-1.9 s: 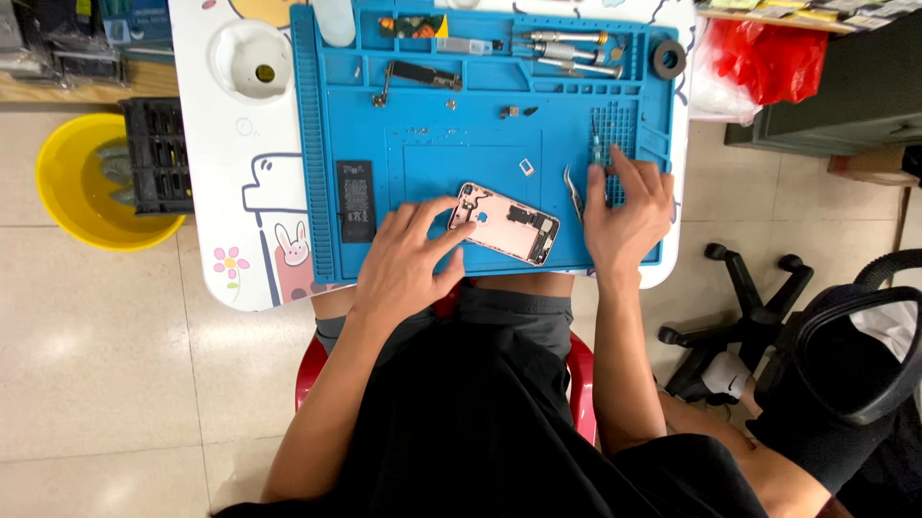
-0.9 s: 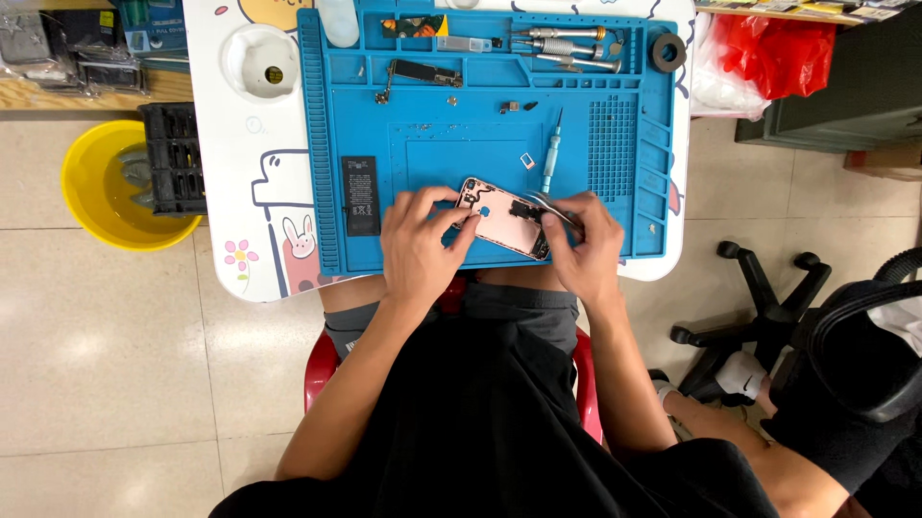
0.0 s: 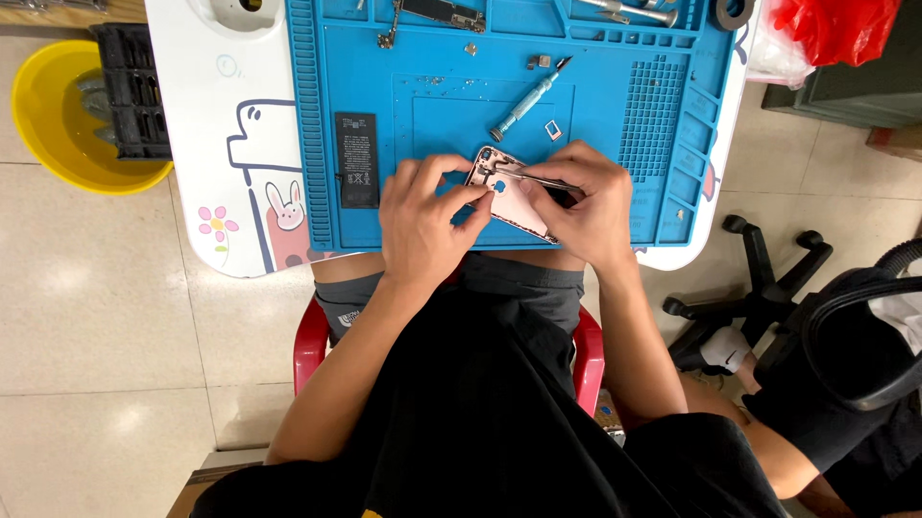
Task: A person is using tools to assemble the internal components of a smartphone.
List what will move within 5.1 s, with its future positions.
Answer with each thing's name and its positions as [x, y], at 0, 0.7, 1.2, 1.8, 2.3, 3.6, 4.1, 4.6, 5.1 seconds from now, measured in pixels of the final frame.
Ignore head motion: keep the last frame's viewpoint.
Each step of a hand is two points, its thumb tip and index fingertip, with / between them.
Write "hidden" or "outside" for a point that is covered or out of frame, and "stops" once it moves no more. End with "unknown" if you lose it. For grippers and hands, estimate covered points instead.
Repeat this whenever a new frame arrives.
curved metal tweezers: [540, 180] [542, 178] [544, 179] [543, 182] [544, 179] [539, 183] [607, 169] stops
left hand: [489, 185]/[480, 195] [485, 187]/[483, 168] [480, 188]/[486, 165] [482, 190]/[485, 167] [485, 189]/[484, 169] [485, 173]/[479, 174] stops
right hand: [526, 179]/[521, 172] [529, 175]/[524, 171] [532, 177]/[526, 171] [528, 178]/[523, 170] [536, 176]/[532, 169] [532, 179]/[526, 172] [597, 160]/[599, 145] [516, 197]/[505, 175] [504, 196]/[493, 176]

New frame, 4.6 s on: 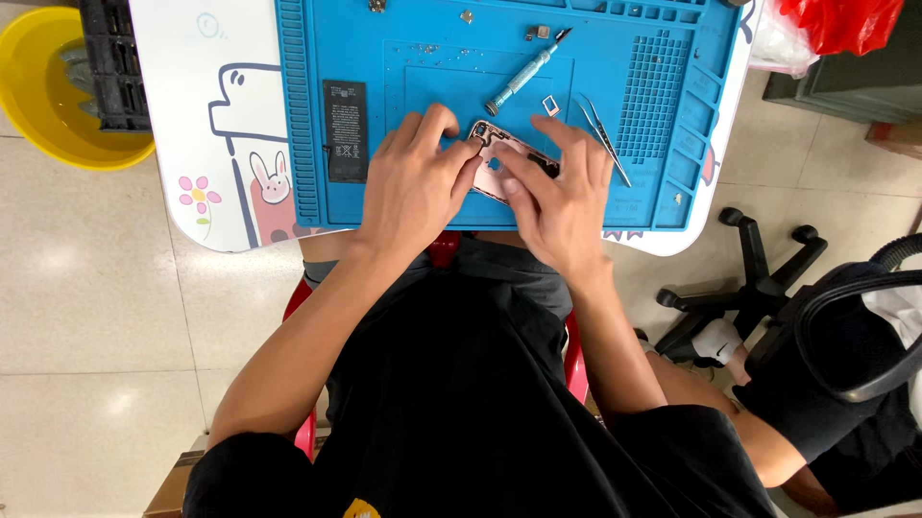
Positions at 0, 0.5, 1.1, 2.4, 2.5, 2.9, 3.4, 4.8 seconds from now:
pink smartphone housing: [516, 170] [513, 169] [510, 169] [515, 203] [508, 208] [497, 245] [507, 268] [513, 284]
left hand: [477, 155]/[473, 149] [473, 155]/[472, 151] [467, 172]/[474, 150] [510, 238]/[492, 168] [522, 245]/[510, 198] [493, 235]/[504, 225] [506, 262]/[506, 265] [511, 284]/[515, 273]
right hand: [509, 172]/[498, 150] [497, 172]/[485, 151] [494, 174]/[483, 152] [503, 226]/[562, 188] [509, 232]/[551, 197] [544, 241]/[548, 209] [521, 258]/[535, 227] [526, 276]/[537, 260]

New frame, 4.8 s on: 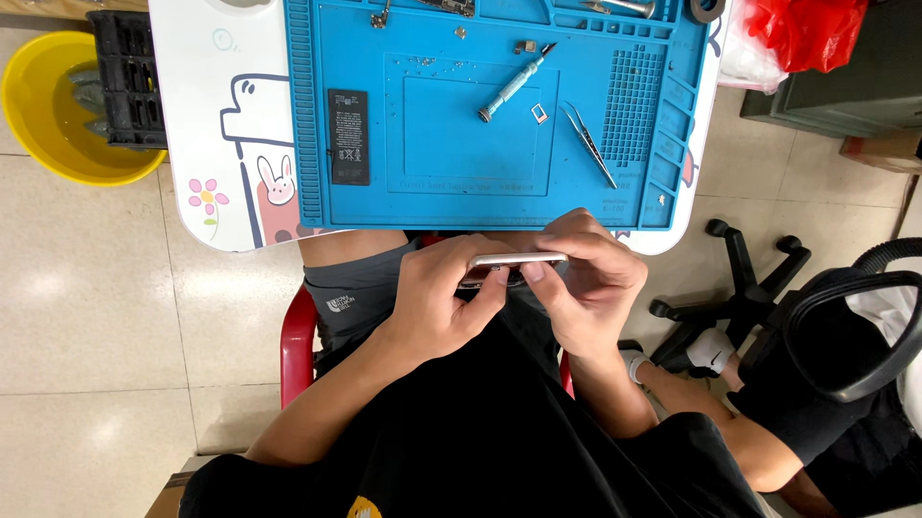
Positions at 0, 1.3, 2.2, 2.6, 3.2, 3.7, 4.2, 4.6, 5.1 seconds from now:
pink smartphone housing: [511, 268] [498, 258] [473, 289] [472, 287] [477, 286] [475, 289] [442, 243] [437, 198] [443, 201]
curved metal tweezers: [591, 145] [591, 145] [591, 145] [591, 145] [591, 145] [591, 145] [591, 145] [591, 145] [588, 121]
left hand: [509, 268]/[513, 259] [499, 261]/[503, 245] [479, 238]/[464, 278] [480, 231]/[467, 273] [493, 247]/[475, 272] [489, 254]/[468, 277] [445, 189]/[441, 185] [445, 142]/[439, 139] [454, 149]/[440, 143]
right hand: [523, 259]/[533, 244] [516, 237]/[525, 219] [497, 259]/[502, 229] [499, 259]/[509, 224] [501, 258]/[514, 234] [498, 264]/[508, 240] [525, 167]/[522, 151] [579, 71]/[570, 62] [568, 87]/[555, 89]

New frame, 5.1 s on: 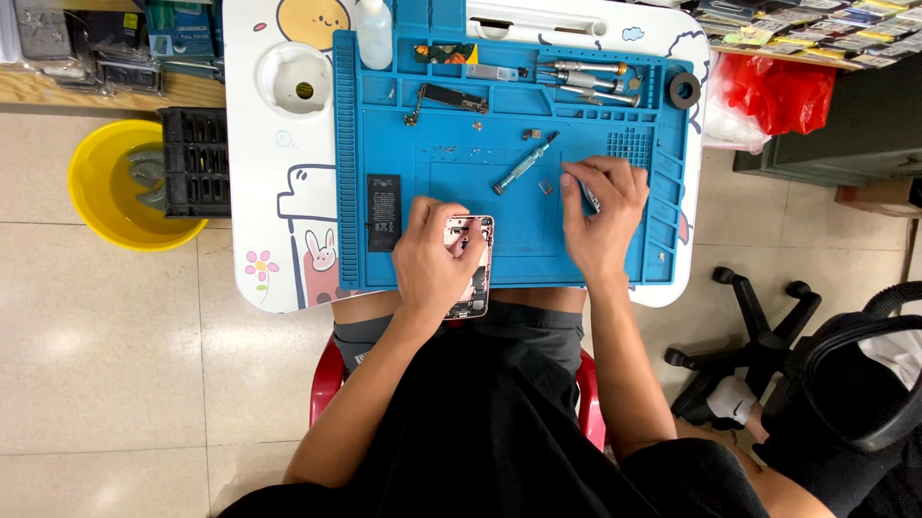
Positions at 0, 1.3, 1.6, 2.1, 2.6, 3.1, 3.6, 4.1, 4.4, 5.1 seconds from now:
pink smartphone housing: [465, 266] [468, 280] [487, 320] [492, 334] [490, 338] [487, 338] [490, 330] [500, 347] [493, 332] [489, 328]
small phone camera module: [532, 134] [551, 308] [543, 314] [523, 294] [516, 289] [512, 291] hidden hidden hidden hidden
left hand: [474, 221]/[462, 217] [470, 237]/[469, 228] [494, 276]/[488, 264] [496, 290]/[501, 278] [494, 292]/[497, 284] [497, 291]/[499, 283] [511, 311]/[507, 301] [518, 331]/[521, 331] [519, 323]/[520, 314] [510, 318]/[516, 307]
right hand: [570, 170]/[559, 172] [571, 307]/[557, 314] [558, 314]/[549, 319] [539, 284]/[527, 287] [528, 286]/[530, 277] [525, 287]/[533, 278] [525, 309]/[529, 296] [523, 335]/[530, 324] [522, 322]/[527, 307] [520, 320]/[526, 304]

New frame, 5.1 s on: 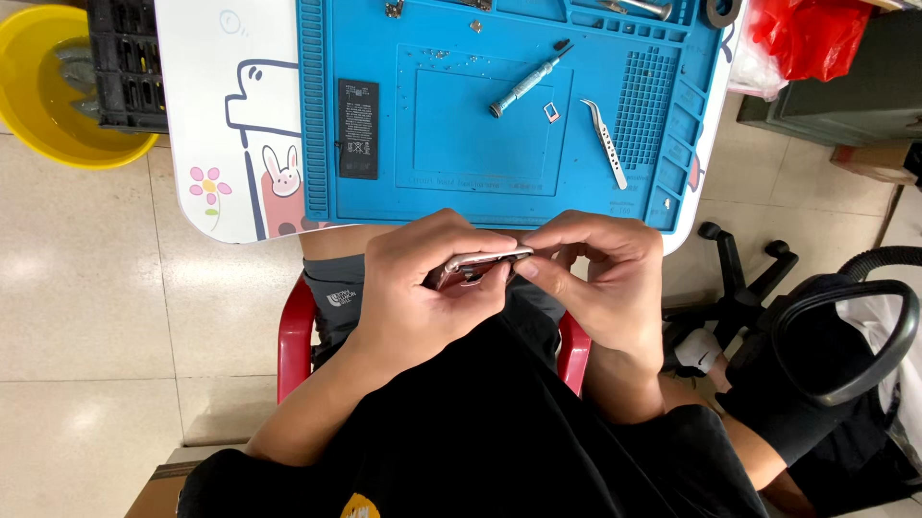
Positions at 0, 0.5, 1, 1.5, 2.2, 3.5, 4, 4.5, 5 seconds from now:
pink smartphone housing: [480, 269] [483, 285] [485, 279] [466, 292] [469, 292] [474, 269] stops
left hand: [506, 258]/[514, 244] [510, 270]/[526, 262] [507, 272]/[518, 261] [494, 250]/[497, 227] [481, 260]/[500, 230] [496, 255]/[506, 239] [495, 268]/[502, 254] stops
right hand: [515, 261]/[523, 243] [518, 271]/[526, 250] [516, 272]/[515, 259] [505, 264]/[508, 231] [507, 250]/[511, 237] [506, 255]/[512, 243] [505, 268]/[511, 255] stops

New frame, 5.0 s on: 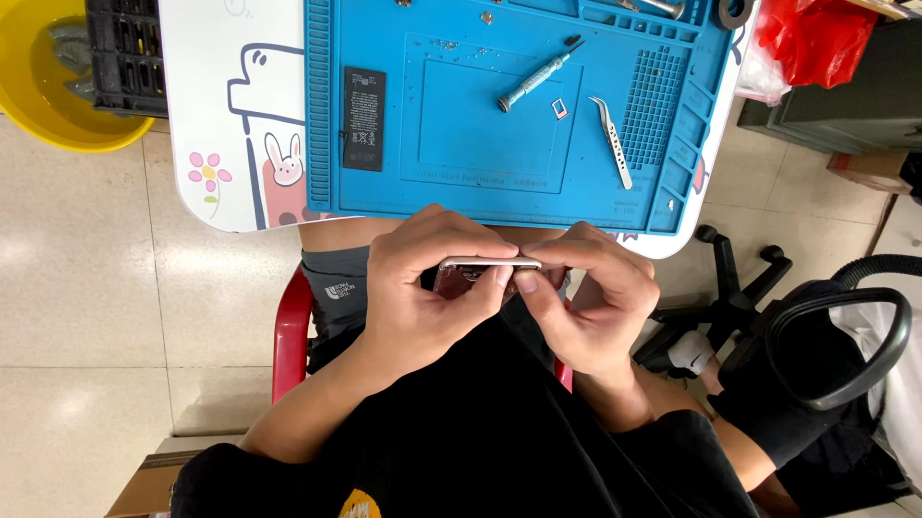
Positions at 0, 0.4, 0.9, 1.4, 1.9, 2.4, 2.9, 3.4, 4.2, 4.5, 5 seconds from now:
pink smartphone housing: [484, 273] [497, 282] [511, 288] [526, 283] [528, 294] [519, 322] [495, 309] [473, 295] [475, 277] [468, 288] [473, 296]
left hand: [507, 266]/[516, 252] [519, 294]/[540, 306] [506, 409]/[522, 397] [515, 383]/[524, 385] [519, 399]/[534, 395] [542, 325]/[528, 317] [522, 281]/[498, 266] [489, 240]/[470, 225] [494, 229]/[488, 210] [482, 245]/[481, 210] [491, 258]/[495, 225]
right hand: [515, 267]/[525, 248] [535, 295]/[535, 290] [590, 377]/[584, 387] [586, 375]/[583, 393] [583, 381]/[586, 405] [549, 329]/[563, 315] [541, 288]/[555, 269] [516, 242]/[518, 221] [539, 216]/[495, 233] [519, 222]/[496, 240] [515, 241]/[499, 251]

